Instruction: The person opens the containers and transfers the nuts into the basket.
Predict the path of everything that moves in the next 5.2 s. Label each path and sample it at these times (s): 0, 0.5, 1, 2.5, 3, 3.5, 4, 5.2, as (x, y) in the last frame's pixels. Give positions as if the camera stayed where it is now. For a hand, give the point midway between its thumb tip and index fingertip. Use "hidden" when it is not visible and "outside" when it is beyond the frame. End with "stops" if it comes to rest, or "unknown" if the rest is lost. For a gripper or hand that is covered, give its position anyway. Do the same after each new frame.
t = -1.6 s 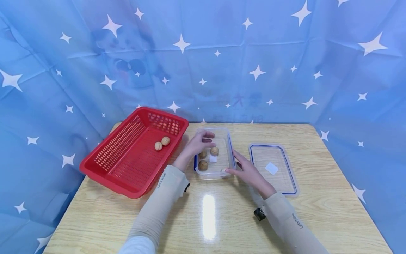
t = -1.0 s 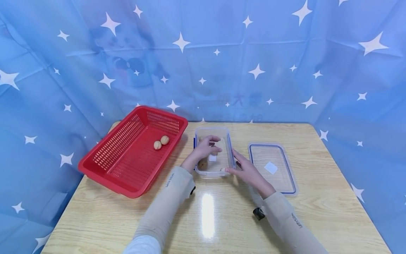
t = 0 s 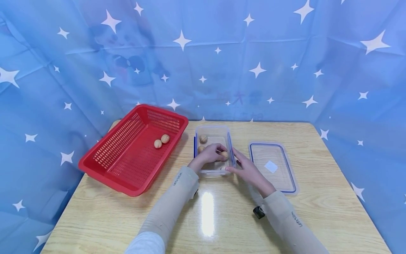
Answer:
tan walnut: (224, 155) (224, 155) (225, 150) (188, 103) (162, 103) (150, 114) (149, 121) (154, 132)
left hand: (232, 155) (232, 154) (230, 148) (192, 101) (165, 102) (152, 112) (152, 119) (158, 130)

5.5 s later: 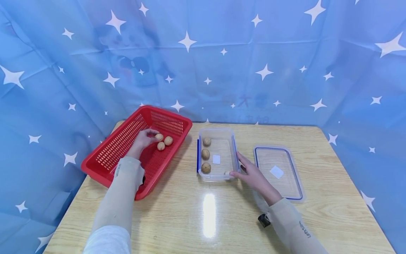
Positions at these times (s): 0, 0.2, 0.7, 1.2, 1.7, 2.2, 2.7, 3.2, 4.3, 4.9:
left hand: (163, 135) (164, 136) (167, 139) (167, 138) (162, 133) (162, 126) (166, 119) (173, 115) (196, 124) (215, 136)

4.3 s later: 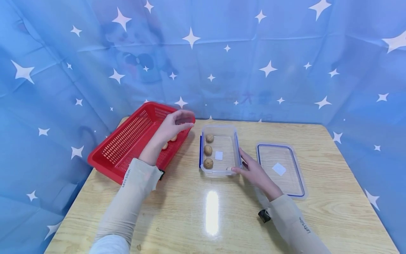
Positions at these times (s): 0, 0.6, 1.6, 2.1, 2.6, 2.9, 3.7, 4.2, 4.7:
left hand: (199, 119) (217, 132) (232, 150) (235, 157) (239, 164) (239, 167) stops

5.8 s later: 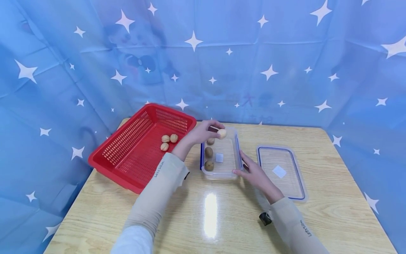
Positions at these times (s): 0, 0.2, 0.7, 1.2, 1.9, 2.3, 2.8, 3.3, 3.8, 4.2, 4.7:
pale walnut: (221, 133) (215, 125) (191, 113) (170, 119) (161, 132) (160, 139) (160, 141) (161, 143) stops
left hand: (228, 132) (221, 123) (196, 112) (175, 117) (165, 131) (165, 137) (164, 139) (165, 142) (165, 143) (164, 140) (162, 133)

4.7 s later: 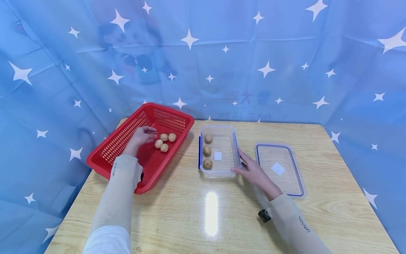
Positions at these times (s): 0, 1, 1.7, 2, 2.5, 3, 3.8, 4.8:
left hand: (160, 133) (163, 121) (174, 111) (179, 109) (186, 114) (199, 128) (228, 148) (238, 168)

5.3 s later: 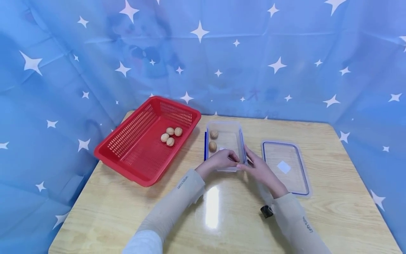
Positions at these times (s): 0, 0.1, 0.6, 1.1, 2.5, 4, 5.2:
brown walnut: hidden hidden (237, 159) (238, 154) (223, 115) (167, 99) (160, 125)
left hand: (244, 164) (244, 164) (243, 159) (245, 152) (228, 112) (171, 97) (163, 123)

